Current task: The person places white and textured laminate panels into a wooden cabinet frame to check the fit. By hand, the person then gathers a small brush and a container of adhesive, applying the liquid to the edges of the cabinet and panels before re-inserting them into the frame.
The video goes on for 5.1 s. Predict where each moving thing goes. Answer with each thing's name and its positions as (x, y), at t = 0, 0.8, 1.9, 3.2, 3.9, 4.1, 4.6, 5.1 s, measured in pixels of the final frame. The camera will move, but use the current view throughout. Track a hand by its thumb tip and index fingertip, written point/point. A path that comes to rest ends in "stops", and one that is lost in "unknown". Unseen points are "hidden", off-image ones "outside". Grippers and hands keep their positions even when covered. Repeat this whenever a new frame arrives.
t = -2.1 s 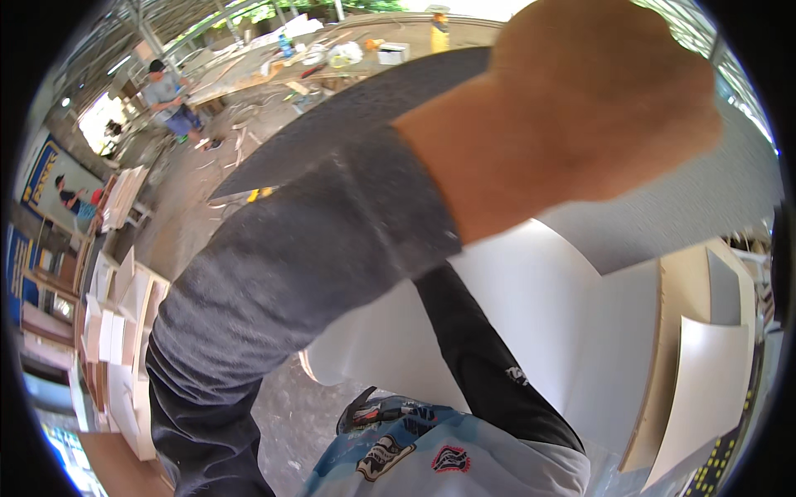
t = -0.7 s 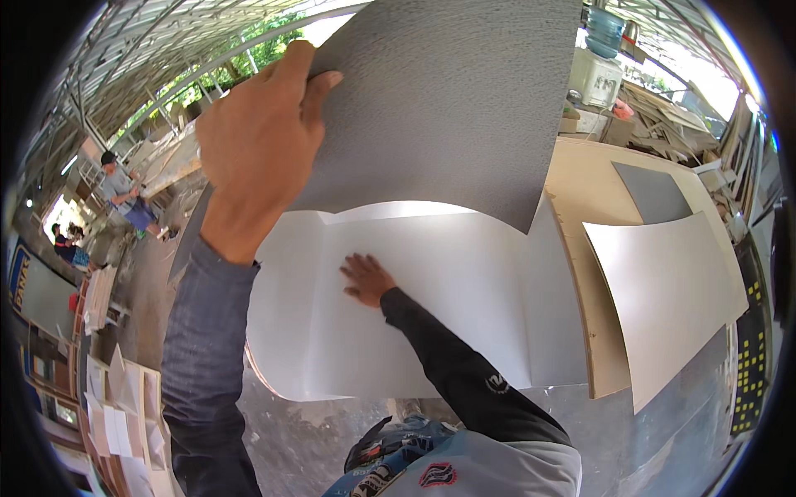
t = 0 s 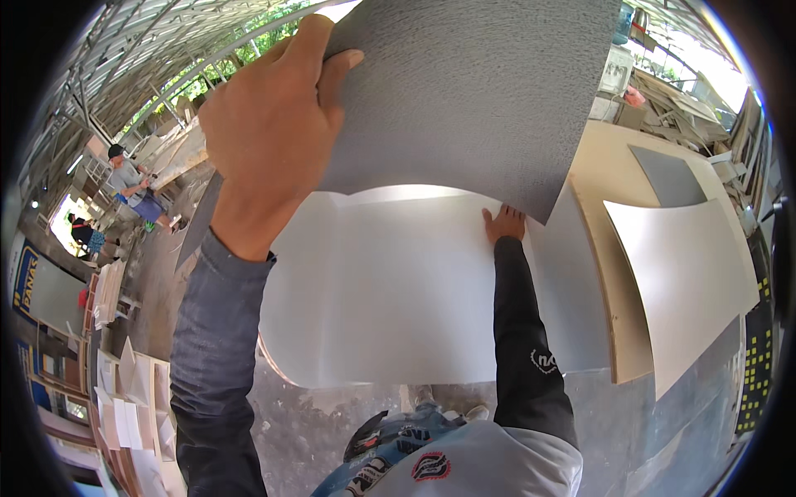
large laminate panel, grey textured with pale back: (442, 99) (464, 268) (446, 280) (442, 299) (435, 291) (440, 282) (439, 287) (433, 290)
left hand: (356, 60)/(323, 29) (418, 335)/(436, 310) (421, 346)/(445, 326) (429, 393)/(453, 362) (452, 398)/(451, 361) (438, 346)/(431, 317) (462, 283)/(439, 247) (458, 257)/(441, 231)
right hand: (486, 211)/(509, 202) (520, 448)/(523, 447) (434, 382)/(438, 355) (544, 405)/(490, 415) (524, 445)/(515, 452) (534, 435)/(530, 437) (541, 438)/(544, 433) (670, 407)/(654, 400)

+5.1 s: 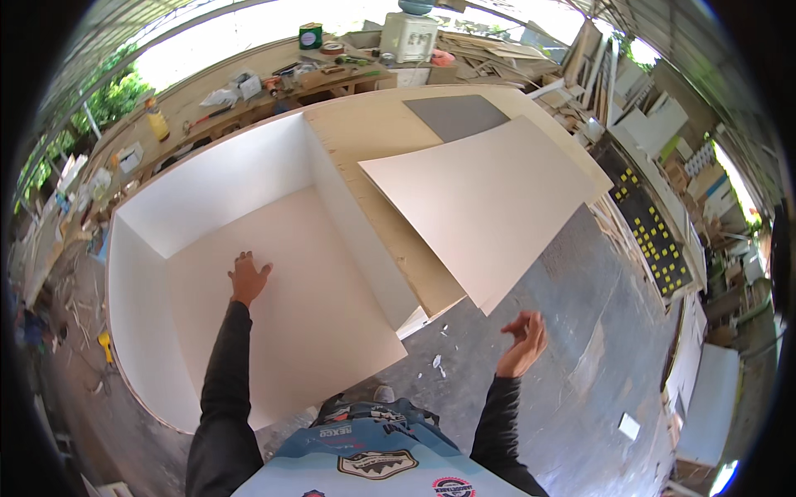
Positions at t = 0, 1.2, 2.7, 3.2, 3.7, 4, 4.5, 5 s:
large laminate panel, grey textured with pale back: (280, 304) (275, 319) (275, 319) (275, 319) (278, 334) (292, 373) (293, 474) outside
smaller white laminate panel: (485, 199) (485, 222) (463, 175) (459, 169) stops
narrow grey laminate strip: (458, 117) (458, 117) (552, 152) stops
left hand: (283, 266)/(262, 248) (372, 283)/(365, 260) (474, 284)/(450, 258) (283, 402)/(262, 415) (254, 413)/(247, 401) (283, 443)/(278, 430) outside outside
right hand: (544, 319)/(524, 319) (543, 297)/(541, 274) (597, 225)/(579, 224) (418, 342)/(409, 344) (405, 354)/(391, 343) (434, 385)/(413, 361) (452, 495)/(438, 483) outside

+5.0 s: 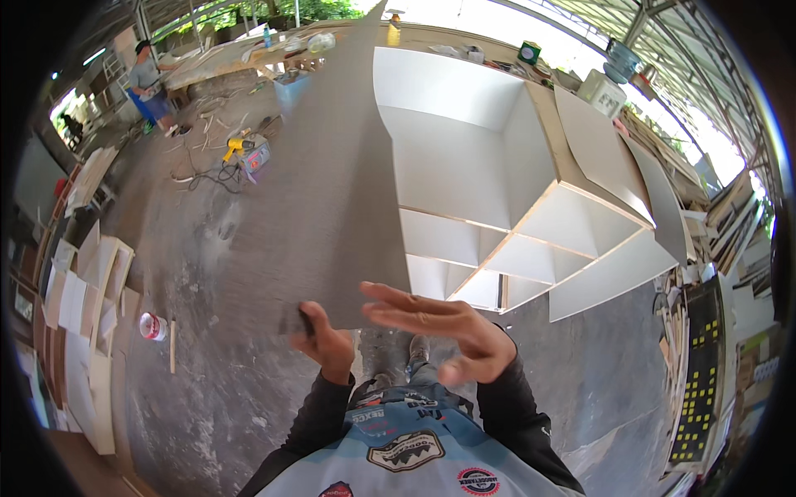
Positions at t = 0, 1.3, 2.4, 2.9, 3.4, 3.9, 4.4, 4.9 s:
large laminate panel, grey textured with pale back: (336, 199) (441, 170) (428, 172) (426, 170) (425, 172) (421, 164) (417, 159) (413, 159)
left hand: (315, 306)/(298, 290) (362, 215)/(369, 216) (386, 166)/(373, 149) (383, 170)/(370, 152) (383, 174)/(371, 155) (373, 165)/(366, 156) (366, 159)/(367, 157) (367, 212)/(357, 193)
right hand: (450, 383)/(390, 309) (493, 253)/(490, 253) (479, 195)/(492, 184) (480, 191)/(494, 185) (472, 156)/(488, 147) (431, 166)/(448, 156) (431, 148)/(436, 146) (382, 153)/(385, 138)

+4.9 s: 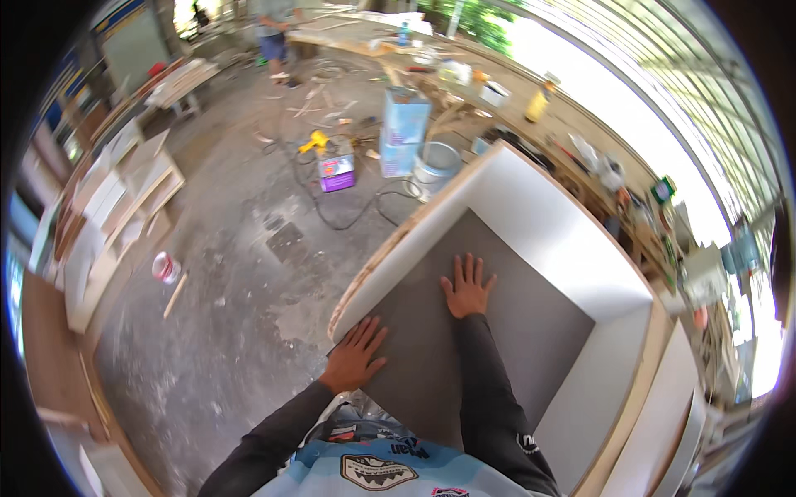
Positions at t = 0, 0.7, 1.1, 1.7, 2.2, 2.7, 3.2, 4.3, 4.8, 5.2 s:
large laminate panel, grey textured with pale back: (466, 333) (528, 346) (528, 346) (528, 346) (528, 346) (528, 346) hidden hidden hidden hidden
yellow heat gun: (316, 140) (316, 140) (316, 140) (316, 140) (316, 140) (316, 140) (316, 140) (316, 140) (309, 147) (283, 167)
left hand: (384, 359)/(385, 330) (292, 407)/(292, 405) (240, 429)/(238, 421) (252, 313)/(252, 315) (288, 278)/(285, 281) (344, 186)/(342, 187) (378, 169)/(378, 172) (336, 156)/(325, 164) (322, 156)/(304, 163) (290, 181)/(276, 180)
right hand: (445, 279)/(460, 257) (476, 274)/(476, 266) (316, 298)/(315, 291) (334, 199)/(340, 205) (377, 196)/(381, 206) (438, 166)/(440, 174) (530, 133)/(534, 136) (422, 185)/(424, 191) (374, 184)/(377, 191) (364, 170)/(369, 178)

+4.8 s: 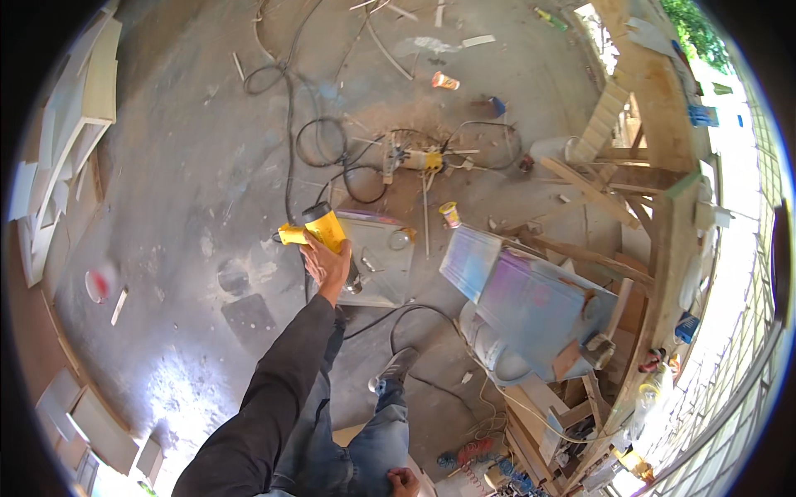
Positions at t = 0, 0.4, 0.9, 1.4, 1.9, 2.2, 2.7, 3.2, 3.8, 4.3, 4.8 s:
yellow heat gun: (321, 231) (258, 218) (281, 211) (283, 224) stops
red and black pliers: (653, 360) (653, 360) (653, 360) (653, 360) (653, 360) (650, 344) (630, 392) (437, 394) (431, 305) (410, 289) (408, 290)
square metal adhesive can with purple label: (373, 258) (373, 258) (373, 258) (373, 258) (373, 258) (373, 258) (373, 258) (354, 257) (342, 266) stops
left hand: (348, 244)/(306, 231) (272, 237)/(246, 216) (281, 241)/(274, 214) (298, 300)/(288, 285) (333, 337)/(328, 332) (386, 380)/(380, 373) (354, 373)/(353, 371) (401, 293)/(378, 272) (359, 315)/(375, 291) stops
right hand: (393, 474)/(393, 472) (390, 476)/(390, 477) (376, 486)/(384, 483) (398, 466)/(397, 465) (536, 405)/(532, 403) (634, 329)/(648, 319) (613, 401)/(626, 378) (431, 412)/(433, 398) (436, 321)/(440, 307) (424, 303)/(427, 296) (419, 306)/(421, 303)

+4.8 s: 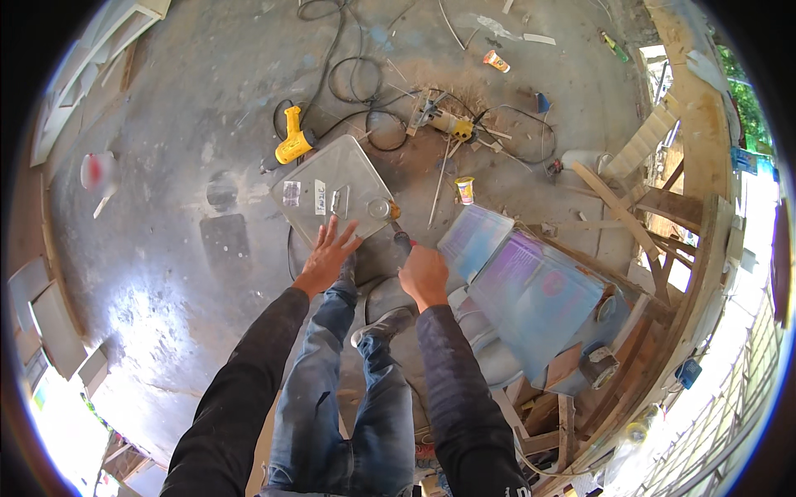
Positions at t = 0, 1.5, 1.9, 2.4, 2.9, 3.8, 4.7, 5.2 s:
red and black pliers: (402, 239) (409, 241) (389, 256) (382, 256) (403, 305) (551, 392) (571, 376) (411, 256)
small round metal lid: (378, 209) (376, 210) (375, 209) (374, 211) (404, 270) (587, 331) stops
left hand: (333, 257)/(360, 238) (328, 263)/(359, 242) (329, 259)/(358, 241) (329, 260)/(359, 240) (326, 263)/(354, 241) (324, 283)/(327, 258) (321, 257)/(314, 229) (340, 266)/(364, 234)
right hand: (408, 262)/(411, 261) (407, 249)/(419, 246) (395, 273)/(402, 262) (376, 262)/(390, 262) (391, 311)/(399, 307) (537, 397)/(540, 390) (553, 373)/(568, 370) (400, 275)/(416, 266)

